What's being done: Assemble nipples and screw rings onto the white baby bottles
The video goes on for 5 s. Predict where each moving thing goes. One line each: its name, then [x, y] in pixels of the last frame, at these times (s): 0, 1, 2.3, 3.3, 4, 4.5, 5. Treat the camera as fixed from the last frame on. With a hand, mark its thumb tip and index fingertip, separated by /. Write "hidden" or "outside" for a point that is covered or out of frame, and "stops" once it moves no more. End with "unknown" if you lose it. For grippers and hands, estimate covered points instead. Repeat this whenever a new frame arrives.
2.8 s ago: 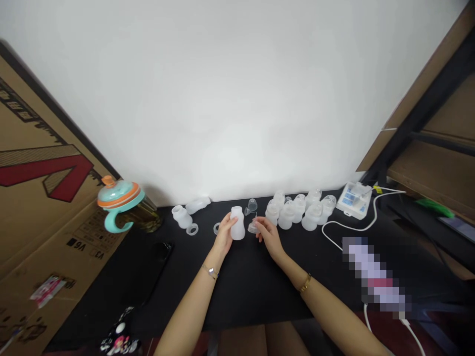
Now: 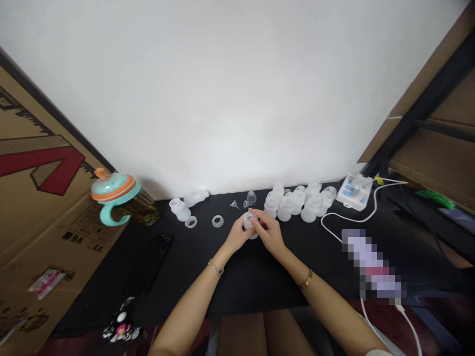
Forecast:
right hand: [253, 219]/[248, 210] [250, 221]/[246, 210] [245, 226]/[247, 209] [247, 225]/[248, 210] [254, 213]/[254, 207] [253, 217]/[252, 209] [252, 217]/[254, 212]

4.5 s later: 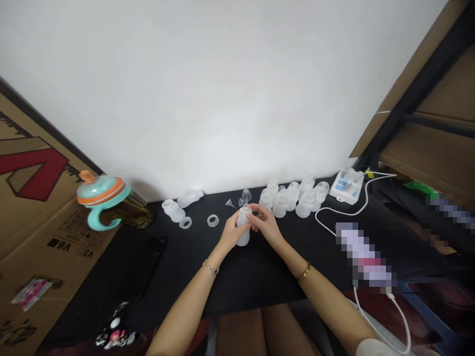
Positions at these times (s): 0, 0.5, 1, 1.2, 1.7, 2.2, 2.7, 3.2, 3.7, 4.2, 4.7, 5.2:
right hand: [247, 215]/[247, 207] [247, 215]/[249, 210] [248, 214]/[247, 208] [246, 215]/[248, 208] [252, 209]/[248, 206] stops

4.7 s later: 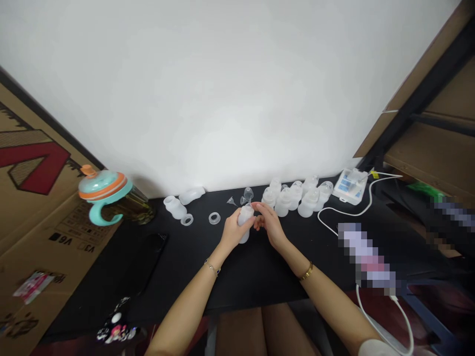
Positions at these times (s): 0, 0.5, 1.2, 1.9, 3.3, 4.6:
right hand: [257, 205]/[251, 205] [257, 205]/[251, 205] [250, 211]/[246, 206] [245, 217]/[244, 208] stops

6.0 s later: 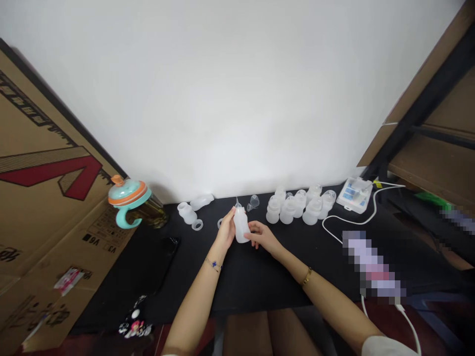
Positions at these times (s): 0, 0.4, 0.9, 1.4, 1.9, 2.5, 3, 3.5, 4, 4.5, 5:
left hand: [234, 206]/[241, 210] [231, 205]/[240, 210] [228, 205]/[237, 207] [233, 207]/[237, 208] [235, 209]/[238, 209] [234, 209]/[237, 210] [234, 214]/[237, 214] [235, 218]/[238, 214] [235, 221]/[239, 213] [237, 211]/[238, 213] [232, 206]/[238, 211]
right hand: [243, 235]/[247, 229] [245, 231]/[243, 226] [247, 229]/[247, 227] [244, 233]/[250, 220] [244, 235]/[250, 221] [244, 236]/[246, 230] [245, 240]/[246, 237] [252, 242]/[246, 240] [251, 246]/[244, 241] [243, 237]/[245, 222] [252, 224]/[247, 223]

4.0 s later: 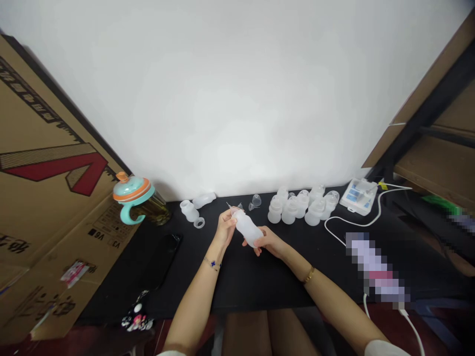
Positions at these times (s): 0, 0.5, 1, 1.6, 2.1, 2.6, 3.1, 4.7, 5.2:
white baby bottle: [249, 230] [246, 224] [251, 223] [255, 220] [253, 225] [254, 223] [246, 228] stops
screw ring with nipple: [237, 215] [238, 209] [246, 208] [252, 204] [250, 215] [252, 214] [244, 219] stops
left hand: [236, 219]/[241, 212] [239, 209]/[240, 211] [234, 205]/[240, 210] [234, 206]/[236, 213] [244, 210]/[242, 220] [243, 210]/[243, 220] [211, 202]/[213, 213] [276, 245]/[266, 257] [278, 245]/[267, 255]
right hand: [252, 244]/[245, 240] [244, 236]/[246, 221] [254, 223]/[249, 222] [257, 221]/[252, 218] [249, 232]/[252, 218] [250, 231]/[254, 213] [250, 238]/[251, 225] [288, 168]/[285, 167] unknown

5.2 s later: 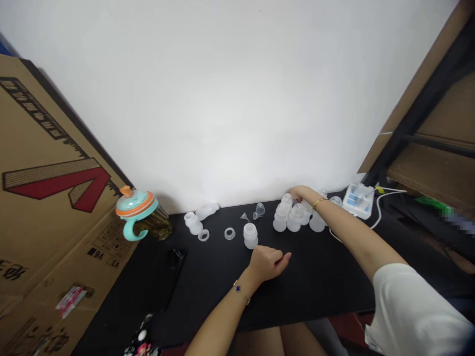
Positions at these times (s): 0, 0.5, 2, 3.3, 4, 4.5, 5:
clear bottle cap: hidden [287, 187] [264, 216] [251, 224] stops
left hand: [287, 254]/[277, 265] [287, 254]/[278, 265] [217, 216]/[221, 223] [237, 222]/[245, 216] [243, 220]/[247, 213] [248, 220]/[248, 216] [250, 220]/[252, 218]

